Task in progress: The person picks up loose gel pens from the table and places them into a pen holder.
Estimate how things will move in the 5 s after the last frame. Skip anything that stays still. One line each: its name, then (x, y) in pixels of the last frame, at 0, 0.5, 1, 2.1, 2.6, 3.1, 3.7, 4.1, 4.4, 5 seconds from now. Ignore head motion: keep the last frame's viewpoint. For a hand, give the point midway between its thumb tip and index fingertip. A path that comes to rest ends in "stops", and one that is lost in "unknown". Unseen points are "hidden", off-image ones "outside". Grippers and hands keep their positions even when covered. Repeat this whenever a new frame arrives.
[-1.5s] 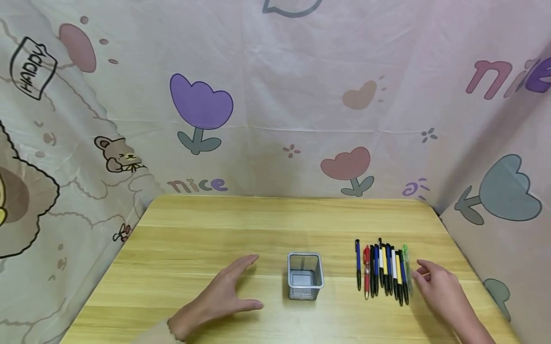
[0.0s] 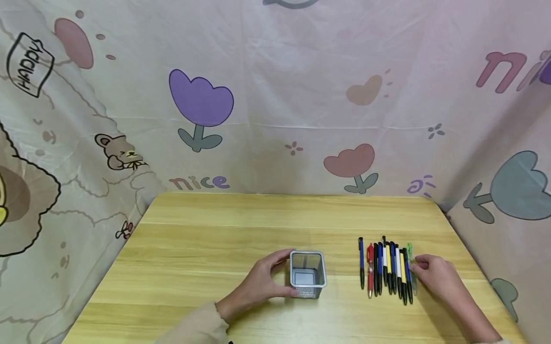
green pen with clear barrel: (412, 269) (412, 268) (413, 268) (412, 259) (390, 251) (364, 244) (341, 239) (328, 245) (319, 249) (304, 265)
right hand: (411, 264) (409, 264) (411, 266) (409, 258) (384, 249) (359, 244) (335, 243) (323, 248) (313, 254) (301, 268)

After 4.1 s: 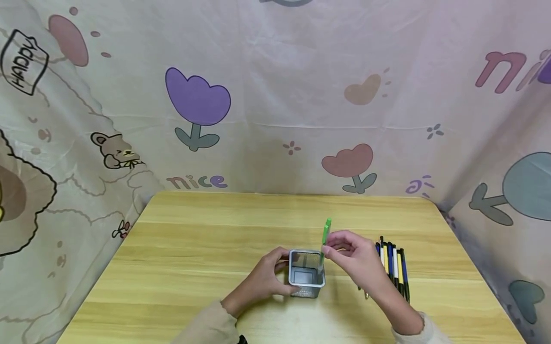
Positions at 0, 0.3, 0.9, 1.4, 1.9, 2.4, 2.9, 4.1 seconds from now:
green pen with clear barrel: (324, 246) (315, 250) (300, 265) stops
right hand: (320, 249) (309, 255) (297, 268) (293, 273) (294, 273) (297, 268) (325, 253) (402, 249)

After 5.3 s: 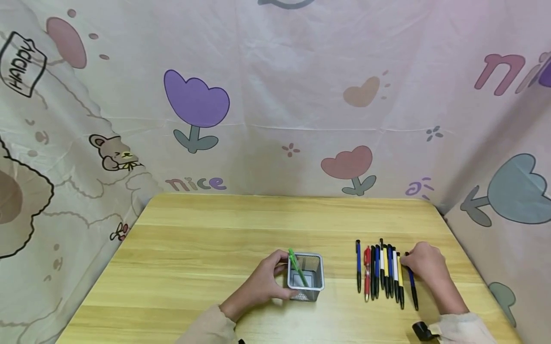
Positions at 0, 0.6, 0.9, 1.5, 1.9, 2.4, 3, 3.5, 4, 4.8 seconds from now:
blue and black pen: (412, 282) (415, 279) (412, 267) (394, 255) (381, 250) (358, 248) (326, 246) (312, 254) (307, 260) (304, 267)
right hand: (407, 265) (408, 264) (407, 246) (390, 234) (377, 229) (352, 229) (322, 235) (304, 243) (297, 251) (291, 258)

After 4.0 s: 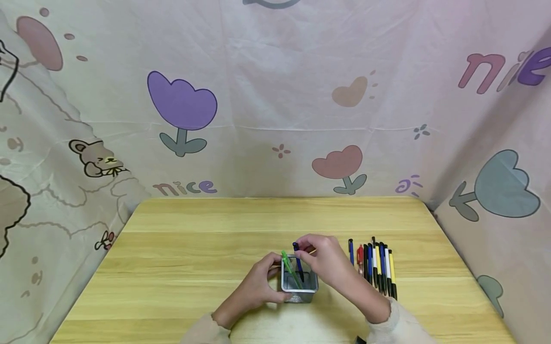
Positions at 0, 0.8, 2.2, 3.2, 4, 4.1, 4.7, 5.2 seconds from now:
right hand: (289, 254) (284, 261) (307, 248) (378, 246) (393, 257) (394, 259) (394, 266) (395, 268)

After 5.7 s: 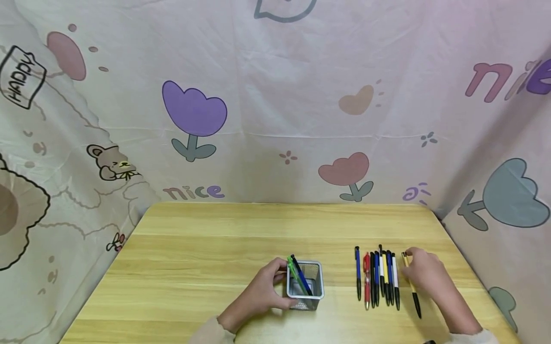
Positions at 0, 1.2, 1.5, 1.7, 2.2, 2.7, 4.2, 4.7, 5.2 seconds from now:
yellow and black pen: (412, 286) (357, 255) (338, 249) (328, 249) (313, 254) (308, 263) (305, 272) stops
right hand: (405, 263) (349, 232) (332, 229) (321, 230) (306, 236) (300, 246) (294, 261) (305, 261) (333, 254)

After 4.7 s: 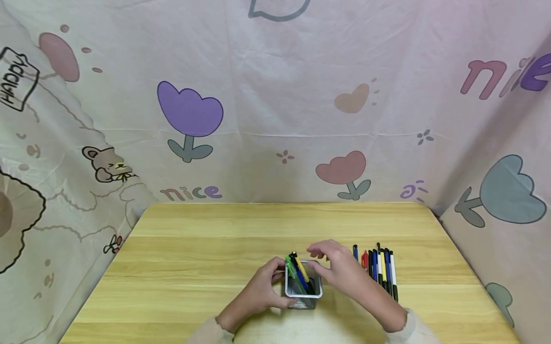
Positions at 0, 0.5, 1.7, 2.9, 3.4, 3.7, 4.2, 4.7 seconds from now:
white and black pen: (393, 279) (393, 279) (393, 279) (398, 276) (400, 270) (386, 262) (352, 243) (337, 244)
right hand: (303, 260) (330, 253) (387, 256) (396, 259) (398, 250) (387, 243) (364, 231) (340, 225)

